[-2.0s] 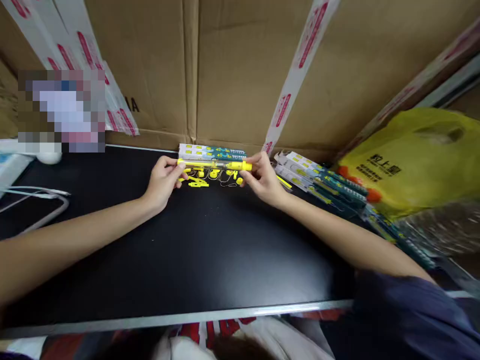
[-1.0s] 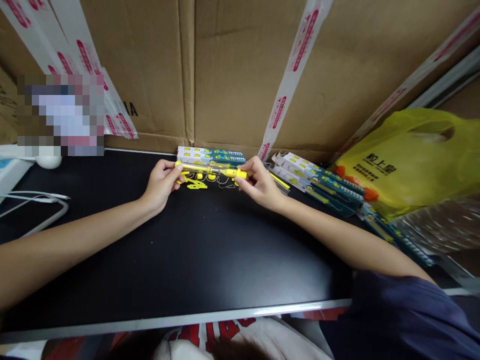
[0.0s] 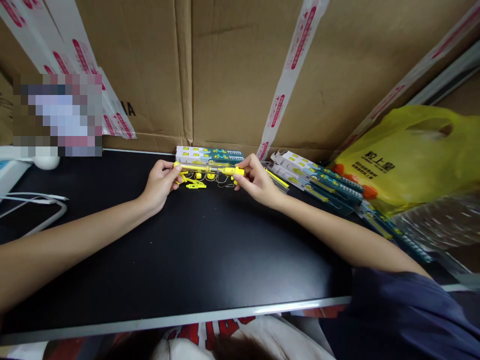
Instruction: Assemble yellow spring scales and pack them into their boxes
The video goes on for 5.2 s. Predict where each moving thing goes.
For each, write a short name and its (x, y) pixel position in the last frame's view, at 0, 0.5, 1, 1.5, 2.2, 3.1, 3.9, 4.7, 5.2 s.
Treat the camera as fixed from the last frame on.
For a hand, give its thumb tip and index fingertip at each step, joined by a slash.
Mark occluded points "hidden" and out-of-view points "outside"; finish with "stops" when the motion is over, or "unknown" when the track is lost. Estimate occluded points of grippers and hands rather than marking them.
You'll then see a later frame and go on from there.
yellow spring scale with hook: (209, 169) (212, 166) (218, 169) (202, 216) (196, 197) (195, 209) (192, 212) (192, 215) (192, 218)
metal wire hanging ring: hidden hidden hidden hidden (223, 183) (223, 191) stops
left hand: (182, 167)/(175, 169) (183, 166)/(175, 168) (198, 181)/(190, 175) (218, 201)/(218, 184) (205, 182)/(208, 172) (213, 191)/(214, 186) (216, 194)/(213, 194) (216, 197)/(212, 199) (216, 190)/(206, 195)
right hand: (233, 177)/(240, 172) (235, 172)/(242, 166) (242, 163)/(248, 157) (225, 185)/(220, 174) (227, 178)/(227, 180) (221, 186)/(236, 195) (224, 188)/(238, 197) (220, 190)/(233, 197) (216, 196)/(222, 199)

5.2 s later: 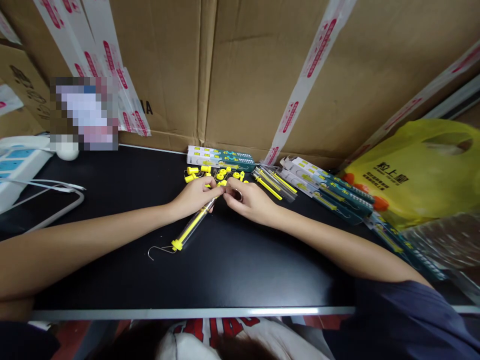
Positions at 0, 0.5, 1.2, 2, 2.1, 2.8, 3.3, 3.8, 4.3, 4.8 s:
metal wire hanging ring: (235, 194) (236, 180) (236, 182) (238, 183) (238, 184) (237, 177) (232, 171) (234, 172) (232, 170) (232, 169)
left hand: (226, 190)/(216, 194) (226, 184)/(223, 195) (226, 182)/(222, 193) (226, 183)/(224, 193) (226, 182)/(223, 192) (228, 179)/(216, 202) (226, 182)/(218, 202) (227, 179)/(219, 200) (223, 182)/(223, 200) (221, 180)/(224, 197)

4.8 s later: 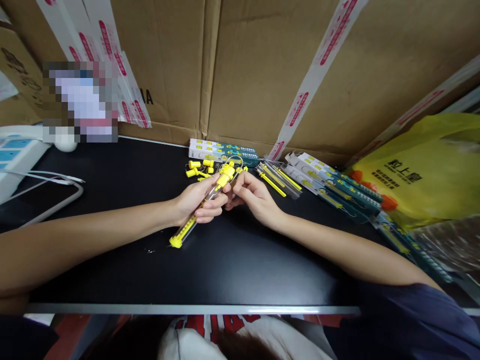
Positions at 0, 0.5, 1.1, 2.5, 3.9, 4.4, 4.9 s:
yellow spring scale with hook: (203, 206) (204, 208) (206, 207) (210, 196) (208, 205) stops
metal wire hanging ring: (235, 163) (240, 172) (243, 170) (253, 175) (253, 193) (253, 199) (248, 200)
left hand: (224, 175)/(226, 193) (226, 178)/(229, 200) (230, 177)/(228, 192) (234, 190)/(232, 188) (232, 199)/(227, 208) (231, 213)/(222, 211) (225, 209)/(215, 205)
right hand: (231, 186)/(238, 192) (236, 181)/(236, 187) (237, 183)/(237, 189) (244, 183)/(241, 173) (237, 200)/(240, 196) (239, 209)/(242, 203) (237, 207)/(244, 207)

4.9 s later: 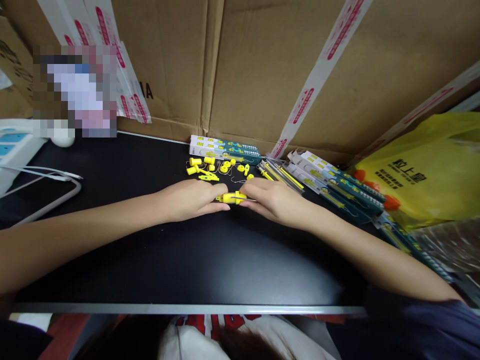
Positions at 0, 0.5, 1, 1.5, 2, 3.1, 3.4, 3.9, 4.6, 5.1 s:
metal wire hanging ring: (251, 199) (244, 205) (253, 180) (257, 183) (253, 184) (258, 193) (257, 192) (253, 204) (246, 198) (252, 198)
left hand: (227, 208)/(216, 203) (223, 210)/(212, 206) (237, 188)/(230, 203) (240, 191)/(231, 206) (242, 191)/(226, 209) (232, 201)/(229, 198) (231, 202)/(231, 196) (224, 208)/(221, 201) (221, 203)/(216, 198) (225, 202)/(221, 196)
right hand: (240, 206)/(246, 205) (234, 208)/(240, 209) (242, 204)/(237, 181) (241, 205)/(239, 188) (243, 201)/(247, 188) (242, 201)/(242, 186) (242, 201)/(241, 190) (237, 211)/(237, 199) (240, 201)/(246, 200) (237, 205)/(237, 191)

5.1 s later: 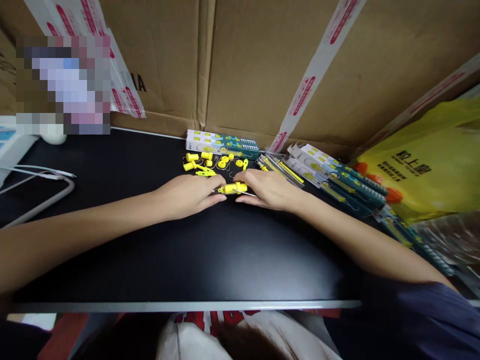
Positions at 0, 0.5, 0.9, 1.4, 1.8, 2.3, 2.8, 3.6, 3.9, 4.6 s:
yellow spring scale with hook: (207, 191) (237, 172) (237, 173) (236, 175) (230, 170) (236, 186) (234, 199) (237, 188) (233, 179) (226, 193)
metal wire hanging ring: (250, 194) (282, 147) (280, 146) (281, 146) (274, 161) (281, 193) (275, 209) (276, 201) hidden hidden
left hand: (222, 198)/(219, 192) (227, 179)/(228, 192) (229, 179)/(228, 191) (229, 181)/(229, 192) (219, 176)/(215, 182) (220, 190)/(218, 189) (225, 203)/(220, 202) (223, 194)/(219, 185) (220, 187)/(214, 179) (223, 200)/(220, 190)
right hand: (235, 202)/(234, 187) (265, 150)/(259, 157) (264, 147)/(258, 159) (278, 138)/(255, 154) (266, 143)/(261, 158) (276, 134)/(263, 173) (266, 156)/(257, 190) (258, 170)/(255, 185) (257, 193)/(253, 180) (247, 198)/(250, 190)

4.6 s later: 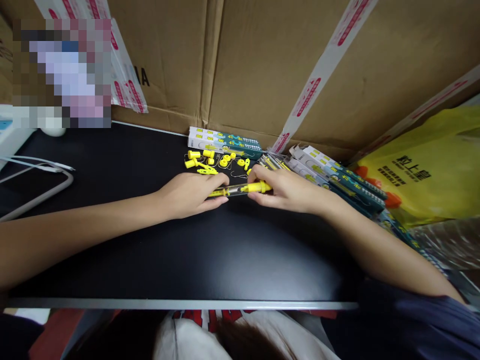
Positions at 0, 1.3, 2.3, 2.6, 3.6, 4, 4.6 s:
yellow spring scale with hook: (227, 191) (227, 172) (223, 173) (228, 169) (222, 180) (228, 169) (234, 185)
metal wire hanging ring: hidden hidden hidden hidden hidden (261, 176) (270, 201)
left hand: (223, 198)/(221, 188) (216, 153)/(212, 162) (202, 130)/(220, 169) (219, 167)/(219, 163) (211, 182)/(211, 178) (212, 174)/(211, 171) (217, 185)/(214, 185)
right hand: (249, 197)/(251, 189) (248, 185)/(249, 177) (243, 186)/(245, 180) (246, 179)/(251, 170) (240, 190)/(246, 178) (260, 176)/(264, 170) (280, 157)/(268, 182)

